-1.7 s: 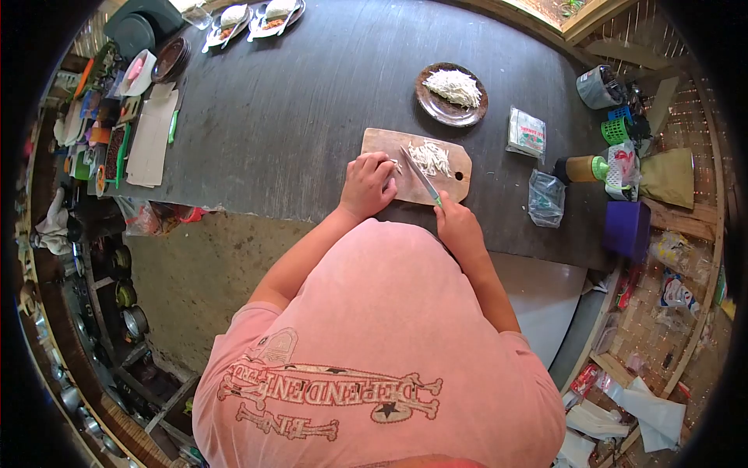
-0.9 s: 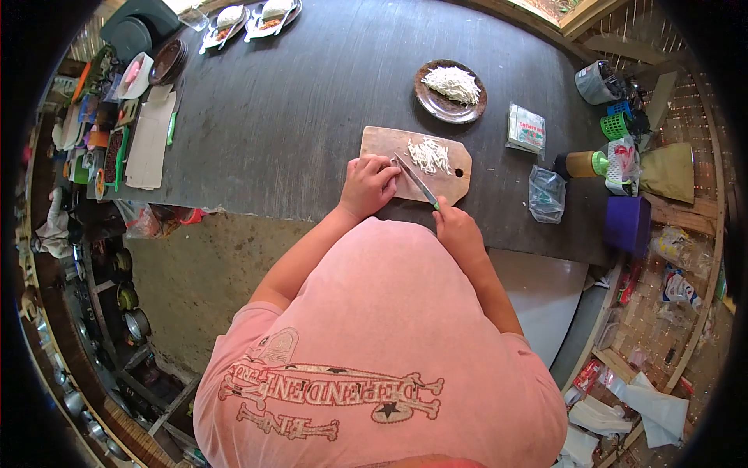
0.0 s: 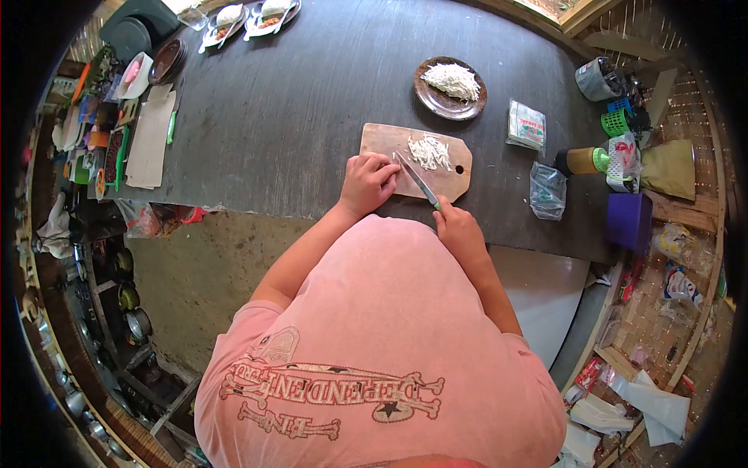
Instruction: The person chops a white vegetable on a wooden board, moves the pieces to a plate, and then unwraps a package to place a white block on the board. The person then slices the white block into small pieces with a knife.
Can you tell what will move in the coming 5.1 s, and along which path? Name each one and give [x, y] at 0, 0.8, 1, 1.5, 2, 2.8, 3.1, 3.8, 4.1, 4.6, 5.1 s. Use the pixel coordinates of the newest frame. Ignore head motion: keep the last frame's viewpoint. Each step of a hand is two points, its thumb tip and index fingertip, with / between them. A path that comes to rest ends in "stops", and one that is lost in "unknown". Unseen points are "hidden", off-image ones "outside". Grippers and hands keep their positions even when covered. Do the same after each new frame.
green-handled kitchen knife: [422, 185] [416, 183] [419, 177] [434, 187] [456, 190] [440, 177] stops
thin white wrapper sheet: hidden hidden hidden hidden hidden hidden hidden hidden [537, 134] [502, 182] [390, 163]
left hand: [393, 174]/[396, 168] [383, 168]/[382, 151] [386, 171]/[387, 154] [390, 172]/[393, 156] [384, 170]/[385, 154] [424, 172]/[430, 169] [485, 159]/[494, 159] [523, 136]/[525, 124] [533, 140]/[536, 133] [484, 180]/[494, 172] [368, 170]/[372, 159]
right hand: [435, 211]/[439, 197] [427, 203]/[431, 190] [423, 200]/[427, 187] [435, 205]/[435, 189] [459, 205]/[456, 191] [533, 154]/[531, 151] [539, 140]/[535, 137] [530, 133]/[528, 130] [536, 143]/[539, 138] [513, 182]/[514, 175] [418, 164]/[410, 159]

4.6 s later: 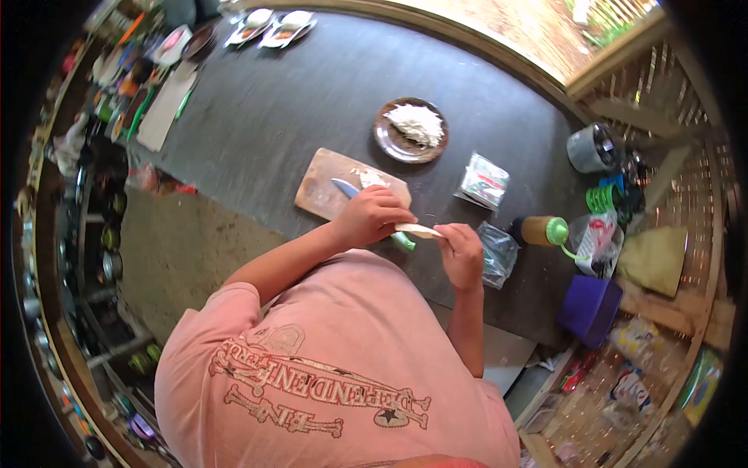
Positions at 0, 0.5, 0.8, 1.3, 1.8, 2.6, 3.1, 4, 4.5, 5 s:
thin white wrapper sheet: [420, 230] [309, 186] [317, 195] [319, 194] [314, 197] [314, 193] [315, 195] [321, 196] [318, 198] [315, 196]
left hand: [400, 224]/[409, 218] [293, 189]/[294, 180] [295, 215]/[297, 206] [311, 194]/[310, 175] [311, 183]/[310, 178] [303, 176]/[307, 175] [315, 180]/[309, 174] [316, 180]/[316, 180] [317, 182]/[318, 180] [306, 181]/[310, 180]
right hand: [436, 233]/[437, 226] [333, 193]/[323, 186] [339, 215]/[337, 202] [329, 194]/[328, 172] [322, 186]/[324, 184] [332, 187]/[328, 177] [333, 188]/[329, 178] [334, 184]/[335, 181] [330, 183]/[329, 181] [332, 189]/[330, 185]

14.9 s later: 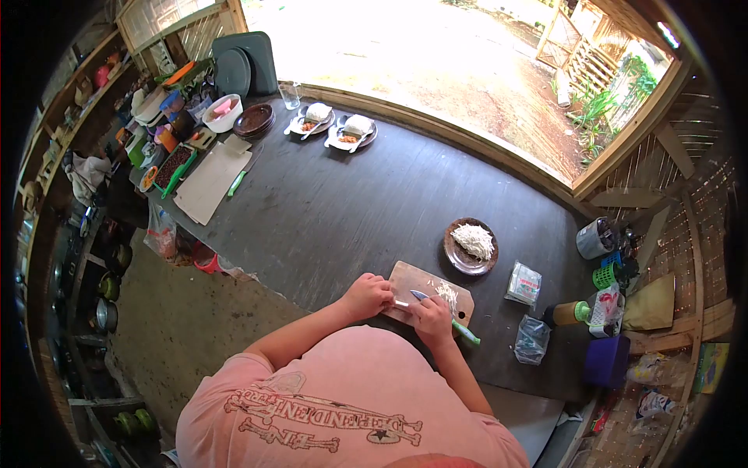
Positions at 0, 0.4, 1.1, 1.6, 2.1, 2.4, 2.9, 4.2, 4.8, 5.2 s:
green-handled kitchen knife: [456, 324] [456, 324] [456, 324] [456, 324] [456, 324] [442, 310] [446, 314] [423, 309] [413, 313] [408, 303]
thin white wrapper sheet: [401, 305] [400, 304] [402, 302] [400, 305] [401, 305] [404, 306] [410, 306] [411, 290] [396, 294] [392, 294]
left hand: [388, 303]/[388, 301] [388, 301]/[385, 299] [391, 301]/[392, 297] [387, 305]/[386, 302] [386, 307]/[390, 304] [388, 308]/[391, 304] [400, 306]/[401, 302] [396, 296]/[400, 289] [392, 296]/[392, 293] [389, 297]/[390, 294]
right hand: [411, 308]/[412, 307] [412, 304]/[414, 302] [413, 302]/[412, 303] [412, 310]/[412, 310] [417, 307]/[420, 304] [452, 326]/[459, 317] [452, 338]/[457, 327] [426, 338]/[430, 320] [417, 340]/[420, 323] [412, 332]/[415, 312]

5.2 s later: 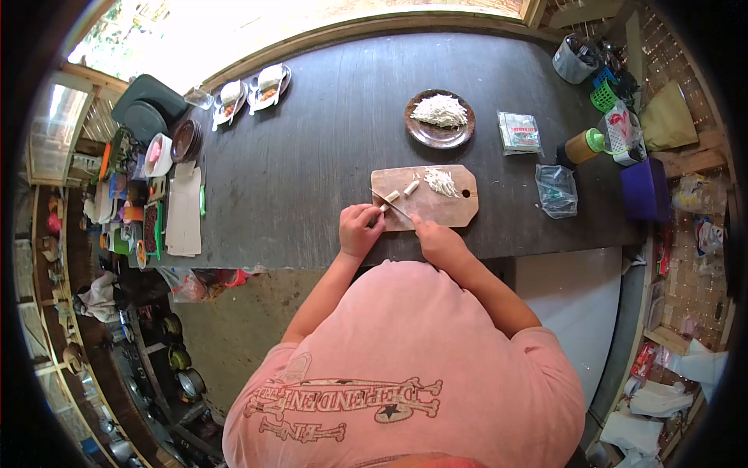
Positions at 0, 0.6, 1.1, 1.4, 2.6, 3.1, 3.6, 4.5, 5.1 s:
green-handled kitchen knife: [399, 209] [442, 214] [461, 214] [489, 191] [486, 196] [487, 195] [468, 199] [429, 179] [420, 167]
thin white wrapper sheet: [383, 208] [385, 182] hidden hidden [384, 184] stops
left hand: [381, 213]/[379, 210] [386, 187]/[384, 184] [417, 188]/[415, 176] [420, 192]/[421, 181] [407, 204]/[415, 196] [414, 204]/[414, 199] [410, 211]/[411, 199] stops
right hand: [423, 235]/[415, 214] [459, 244]/[459, 225] [468, 241]/[471, 222] [487, 217]/[493, 202] [483, 222]/[490, 205] [483, 221]/[491, 205] [470, 230]/[477, 214] [424, 201]/[434, 186] [414, 196]/[421, 185]

